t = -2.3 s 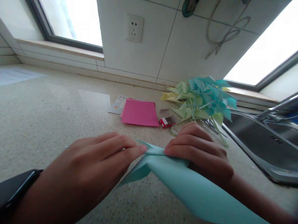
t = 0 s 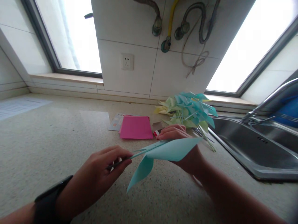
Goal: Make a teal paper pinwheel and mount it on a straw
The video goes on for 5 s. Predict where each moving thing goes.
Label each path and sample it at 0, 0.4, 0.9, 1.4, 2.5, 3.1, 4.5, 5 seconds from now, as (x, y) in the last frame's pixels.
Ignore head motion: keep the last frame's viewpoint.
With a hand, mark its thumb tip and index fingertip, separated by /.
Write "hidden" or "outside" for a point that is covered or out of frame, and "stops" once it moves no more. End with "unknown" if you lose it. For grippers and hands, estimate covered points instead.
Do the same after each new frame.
teal paper pinwheel on a straw: (156, 151) (161, 162) (161, 161) (153, 146) (129, 117) (118, 119) hidden (196, 100)
left hand: (129, 162)/(133, 161) (128, 167)/(136, 164) (124, 170)/(134, 165) (133, 167)/(137, 168) (131, 154)/(133, 153) (128, 155)/(130, 154) (138, 181)/(142, 178) (136, 180)/(141, 179)
right hand: (157, 151)/(160, 141) (165, 157)/(162, 156) (165, 159)/(164, 157) (161, 142)/(164, 131) (175, 123)/(166, 126) (147, 173)/(146, 177) unknown

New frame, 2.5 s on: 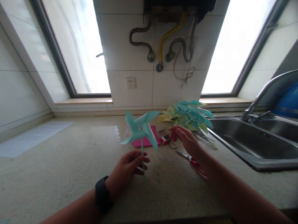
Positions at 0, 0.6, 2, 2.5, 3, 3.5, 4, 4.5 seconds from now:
teal paper pinwheel on a straw: (140, 129) (133, 131) hidden (191, 107) (187, 107) stops
left hand: (145, 156)/(146, 157) (143, 157)/(144, 158) (153, 176)/(156, 176) (152, 177)/(156, 177) (151, 178)/(155, 178) (150, 179)/(155, 179) (152, 177)/(154, 171) (152, 176)/(152, 165)
right hand: (175, 129)/(169, 132) (159, 170)/(159, 173) unknown

